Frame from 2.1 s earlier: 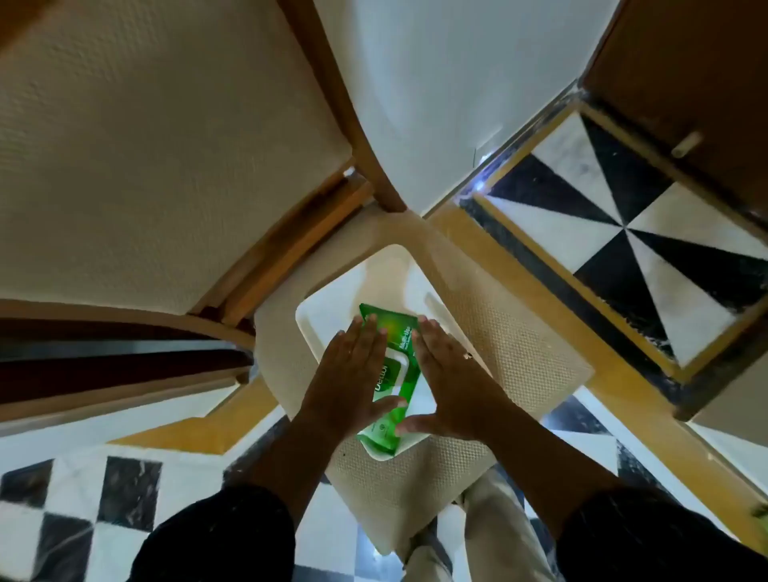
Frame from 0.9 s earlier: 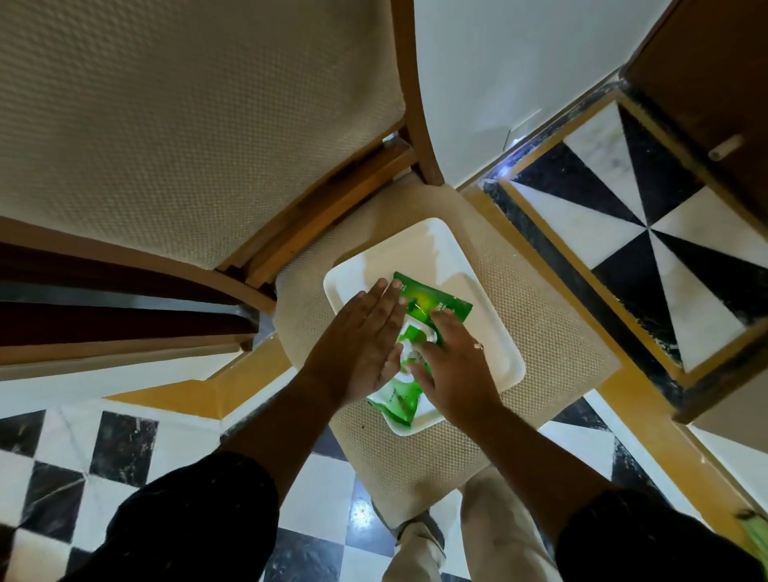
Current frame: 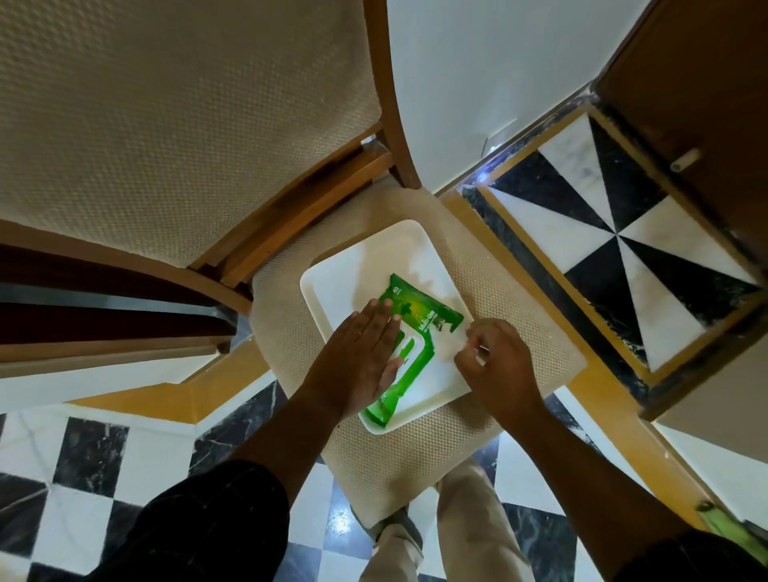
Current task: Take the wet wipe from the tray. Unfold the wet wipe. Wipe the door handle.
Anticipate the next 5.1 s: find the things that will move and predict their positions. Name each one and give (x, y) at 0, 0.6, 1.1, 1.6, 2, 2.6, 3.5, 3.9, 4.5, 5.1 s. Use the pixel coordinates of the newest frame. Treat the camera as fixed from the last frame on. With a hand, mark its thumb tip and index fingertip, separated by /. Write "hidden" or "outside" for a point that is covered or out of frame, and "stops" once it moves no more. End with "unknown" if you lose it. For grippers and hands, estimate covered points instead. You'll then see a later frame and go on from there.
white wet wipe: (466, 337) (459, 332) (588, 386) hidden hidden hidden hidden hidden hidden hidden
green wet wipe pack: (406, 348) (401, 341) (415, 502) (415, 502) hidden hidden hidden hidden hidden hidden
left hand: (396, 356)/(389, 319) (410, 373)/(402, 323) (555, 341)/(558, 351) unknown
right hand: (467, 351)/(473, 349) (472, 343)/(476, 342) (645, 449)/(653, 481) unknown

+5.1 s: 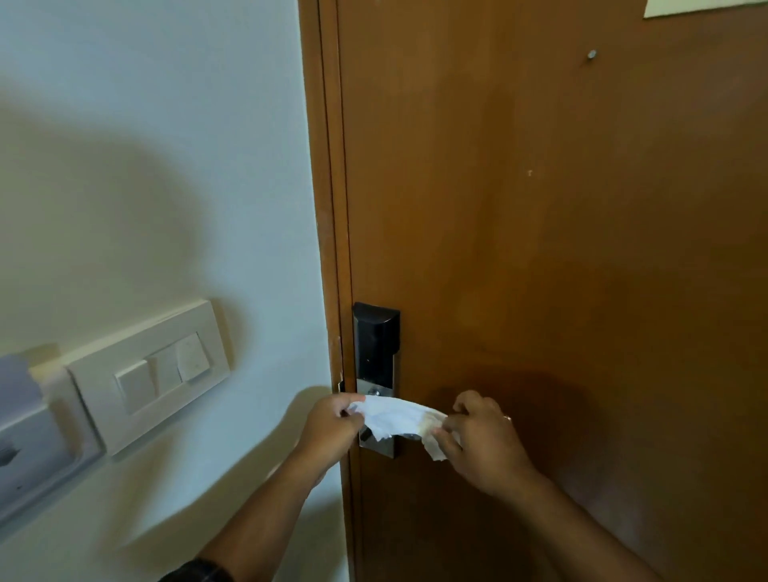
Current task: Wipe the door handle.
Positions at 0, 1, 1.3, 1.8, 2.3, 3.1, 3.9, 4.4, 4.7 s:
white wet wipe: (398, 419) (426, 418) (432, 420) (429, 419) (411, 417) (390, 418) (416, 412) (428, 425) (428, 441)
left hand: (358, 409)/(364, 394) (416, 286)/(397, 233) (425, 277)/(399, 219) (434, 265)/(395, 205) stops
right hand: (432, 429)/(440, 426) (363, 416)/(353, 385) (388, 447)/(374, 418) (365, 439)/(358, 413) (388, 446)/(378, 430) (395, 417)/(388, 414) (362, 432)/(353, 411) (432, 450)/(415, 430) (445, 458)/(436, 443)

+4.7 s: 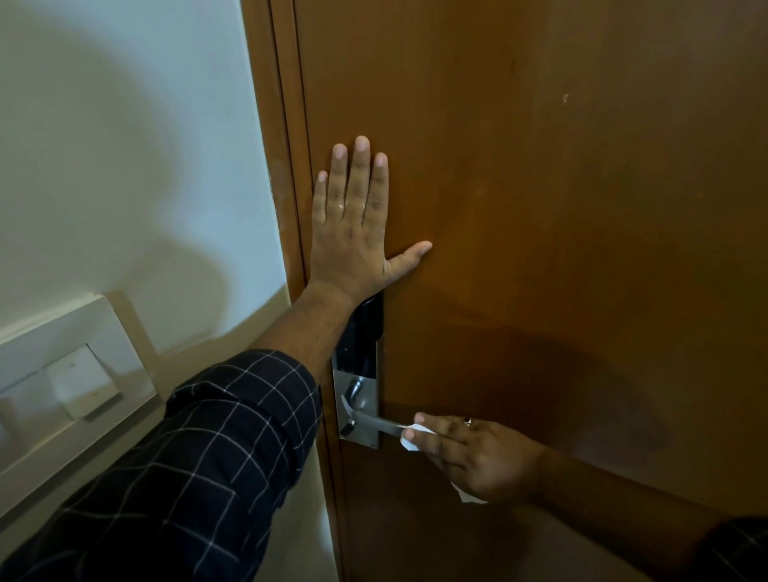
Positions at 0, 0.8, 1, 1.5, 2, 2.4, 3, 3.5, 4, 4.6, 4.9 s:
white wet wipe: (420, 439) (420, 405) (425, 429) (413, 421) (396, 438) (380, 400) (394, 400) (388, 417) (424, 415) (486, 411) (554, 535)
left hand: (425, 228)/(374, 152) (426, 231)/(377, 153) (425, 231)/(376, 153) (426, 232)/(377, 153) (423, 233)/(374, 154) (424, 233)/(376, 154) (423, 234)/(375, 156) (424, 235)/(375, 156) (413, 255)/(376, 176) (442, 374)/(466, 398) (538, 508)/(525, 486)
right hand: (440, 458)/(429, 441) (442, 438)/(416, 405) (421, 421)/(400, 383) (444, 443)/(423, 422) (417, 461)/(402, 435) (411, 439)/(376, 385) (432, 453)/(401, 404) (417, 451)/(385, 405) (422, 422)/(414, 404) (516, 397)/(493, 397) (585, 502)/(587, 515)

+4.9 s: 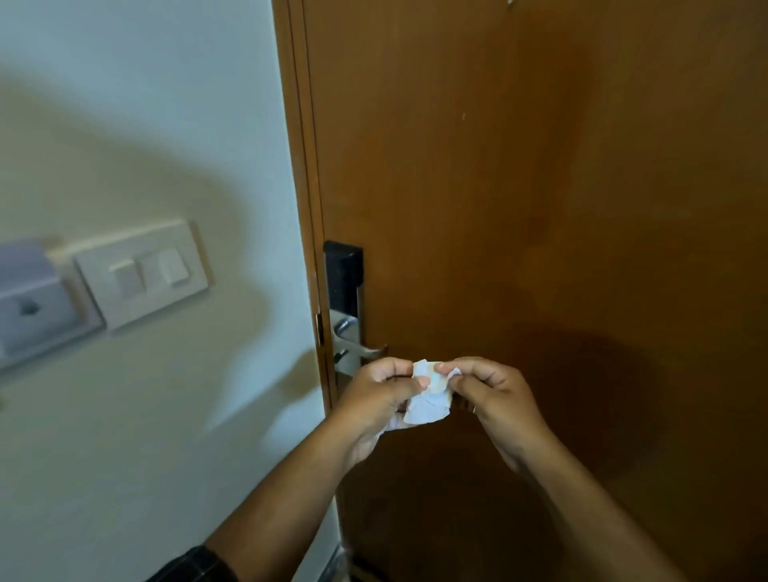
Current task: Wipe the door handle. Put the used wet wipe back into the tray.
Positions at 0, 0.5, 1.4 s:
white wet wipe: (428, 394) outside hidden
left hand: (426, 382)/(425, 373) outside unknown
right hand: (451, 376)/(435, 369) outside unknown

